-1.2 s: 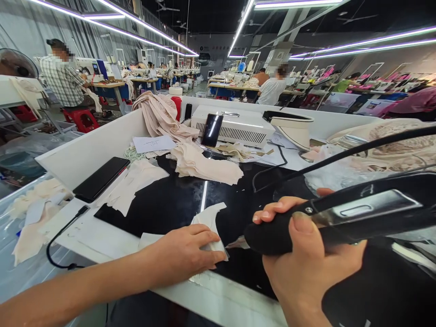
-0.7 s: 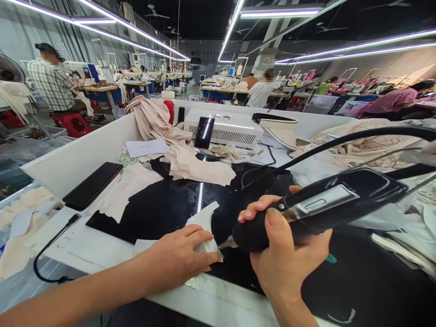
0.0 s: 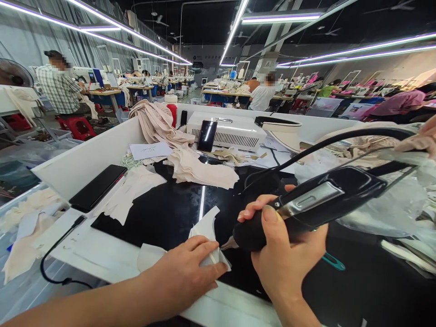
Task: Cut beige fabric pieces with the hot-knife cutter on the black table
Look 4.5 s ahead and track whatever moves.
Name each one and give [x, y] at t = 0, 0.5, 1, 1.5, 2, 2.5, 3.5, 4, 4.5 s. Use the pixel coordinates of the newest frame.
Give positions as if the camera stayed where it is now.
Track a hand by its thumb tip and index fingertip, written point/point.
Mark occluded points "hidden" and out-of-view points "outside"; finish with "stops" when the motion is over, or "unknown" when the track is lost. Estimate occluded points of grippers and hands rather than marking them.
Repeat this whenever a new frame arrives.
black hot-knife cutter: [308, 208] [333, 226] [336, 230] [329, 229] [318, 216] [311, 206] [309, 214] [295, 200] [285, 193]
beige fabric piece: [206, 243] [204, 272] [203, 271] [203, 273] [206, 275] [207, 274] [203, 274] [203, 271] [202, 270]
left hand: [217, 280]/[226, 266] [211, 260]/[216, 261] [204, 256]/[214, 255] [212, 269]/[215, 257] [211, 270]/[217, 257] [212, 269]/[216, 258] [203, 243]/[210, 244] stops
right hand: [262, 200]/[285, 191] [270, 214]/[298, 203] [272, 216]/[300, 204] [271, 215]/[301, 204] [264, 206]/[298, 197] [258, 197]/[286, 189] [258, 206]/[283, 194] [249, 195]/[277, 188] [244, 187]/[269, 181]

